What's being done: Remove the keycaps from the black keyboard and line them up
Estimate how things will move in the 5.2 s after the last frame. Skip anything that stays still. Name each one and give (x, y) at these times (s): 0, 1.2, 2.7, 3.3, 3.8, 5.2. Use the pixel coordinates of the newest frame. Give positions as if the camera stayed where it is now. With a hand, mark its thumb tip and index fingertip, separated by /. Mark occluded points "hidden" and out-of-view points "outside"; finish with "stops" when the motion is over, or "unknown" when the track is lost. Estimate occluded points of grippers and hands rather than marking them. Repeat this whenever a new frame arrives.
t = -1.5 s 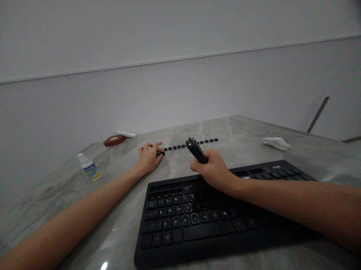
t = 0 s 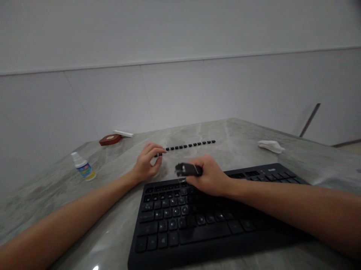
black keycap puller: (191, 170) (193, 202) (185, 180) (185, 176) (183, 191) (183, 204)
left hand: (161, 157)/(166, 154) (182, 189)/(187, 192) (184, 187)/(186, 187) (184, 195)/(187, 197) (186, 198)/(184, 200) (187, 196)/(185, 200)
right hand: (189, 177)/(200, 180) (195, 196)/(200, 198) (192, 191)/(200, 193) (185, 190)/(198, 191) (188, 193)/(198, 198) (191, 197)/(197, 199)

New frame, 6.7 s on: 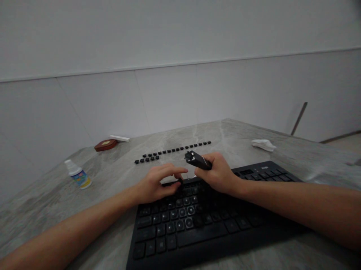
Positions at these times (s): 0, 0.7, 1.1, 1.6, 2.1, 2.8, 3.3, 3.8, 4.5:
black keycap puller: (199, 161) (197, 166) (196, 167) (196, 167) (195, 167) (196, 167) (196, 168) (196, 166) (187, 184)
small black keycap: (180, 181) (164, 163) (163, 158) stops
left hand: (178, 183)/(188, 175) (163, 166)/(163, 165) (162, 166)/(162, 158) (161, 165)/(160, 149) (161, 166)/(162, 146) (161, 166)/(163, 147) (162, 167)/(163, 148) (159, 163)/(164, 157) (160, 166)/(165, 166)
right hand: (198, 171)/(208, 175) (198, 174)/(207, 176) (197, 174)/(206, 177) (197, 174)/(206, 177) (196, 175)/(206, 177) (196, 175)/(205, 178) (196, 175)/(206, 178) (197, 174)/(205, 176) (197, 190)/(203, 190)

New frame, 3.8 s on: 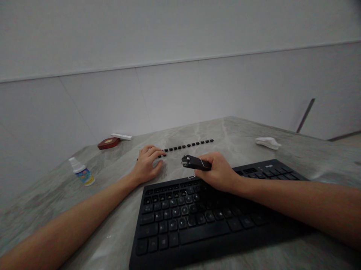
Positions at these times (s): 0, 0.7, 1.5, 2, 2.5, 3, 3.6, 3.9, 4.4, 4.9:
black keycap puller: (198, 164) (190, 182) (241, 132) (269, 147) (257, 148) (191, 191) (202, 211) (211, 181) (212, 187) (212, 191)
black keyboard: (216, 208) (216, 208) (241, 205) (234, 203) (227, 200) (210, 206) stops
left hand: (161, 161)/(166, 155) (162, 164)/(167, 164) (193, 248)/(205, 180) (203, 252)/(208, 184) (183, 256)/(196, 184) (173, 168)/(177, 169) (180, 190)/(182, 194) (178, 189)/(179, 193) (178, 191)/(174, 193) (177, 190)/(179, 190)
right hand: (199, 172)/(208, 174) (199, 188)/(206, 188) (238, 146)/(249, 150) (261, 162)/(277, 165) (249, 163)/(261, 168) (195, 182)/(199, 185) (185, 205)/(192, 199) (193, 188)/(184, 185) (194, 187)/(184, 191) (193, 187)/(183, 191)

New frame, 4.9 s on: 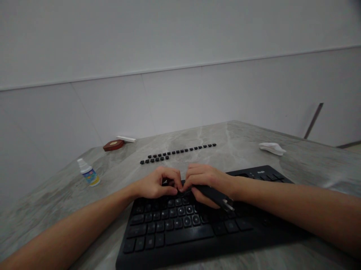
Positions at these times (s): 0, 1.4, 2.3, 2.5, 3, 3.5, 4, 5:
black keycap puller: (213, 196) (202, 176) (200, 179) (180, 191) (191, 184) (183, 187) (183, 178) (183, 173)
left hand: (179, 194)/(181, 194) (181, 191)/(184, 193) (185, 189)/(184, 189) (185, 185)/(180, 188) (184, 186)/(179, 189) (183, 184)/(177, 190) (186, 190)/(181, 185) (185, 197)/(183, 201)
right hand: (195, 190)/(184, 194) (186, 188)/(194, 196) (187, 192)/(194, 194) (193, 195)/(190, 194) (189, 191)/(193, 192) (192, 195)/(193, 196) (190, 192)/(192, 193) (187, 193)/(188, 193)

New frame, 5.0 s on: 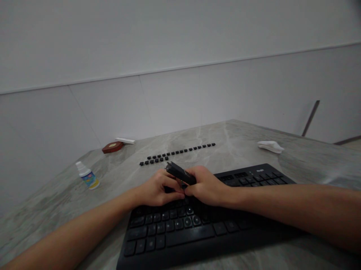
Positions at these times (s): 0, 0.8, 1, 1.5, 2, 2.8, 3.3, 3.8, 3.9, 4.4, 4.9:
black keycap puller: (182, 174) (180, 174) (180, 172) (192, 161) (192, 165) (192, 168) (193, 163) (196, 158) stops
small black keycap: hidden hidden hidden (188, 188) (187, 186) (188, 181) (170, 159) stops
left hand: (185, 198)/(183, 202) (185, 197)/(182, 201) (185, 196)/(184, 201) (183, 191)/(185, 198) (184, 193)/(187, 187) (184, 182)/(190, 181) (170, 159)/(170, 158) (173, 157)/(173, 155) (171, 157)/(171, 154) (172, 159)/(173, 156) (171, 159)/(173, 151)
right hand: (187, 193)/(187, 193) (186, 193)/(187, 193) (187, 193)/(187, 190) (196, 183)/(203, 175) (198, 182)/(201, 179) (195, 181)/(195, 181) (198, 175)/(201, 174) (199, 172)/(204, 170) stops

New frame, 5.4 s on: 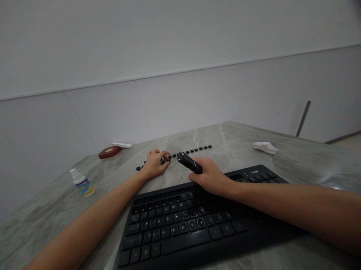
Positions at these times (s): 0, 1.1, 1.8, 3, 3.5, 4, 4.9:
black keycap puller: (191, 164) (191, 164) (191, 164) (197, 219) (198, 212) (210, 193) (204, 186)
left hand: (167, 163)/(170, 155) (162, 163)/(168, 155) (163, 164)/(168, 157) (180, 201)/(182, 201) (181, 198)/(184, 201) (179, 197)/(179, 199) (181, 196)/(185, 197)
right hand: (194, 176)/(198, 174) (195, 176)/(199, 174) (195, 176)/(198, 175) (199, 205)/(196, 202) (193, 202)/(195, 201) (192, 196)/(184, 195) (194, 193)/(188, 197)

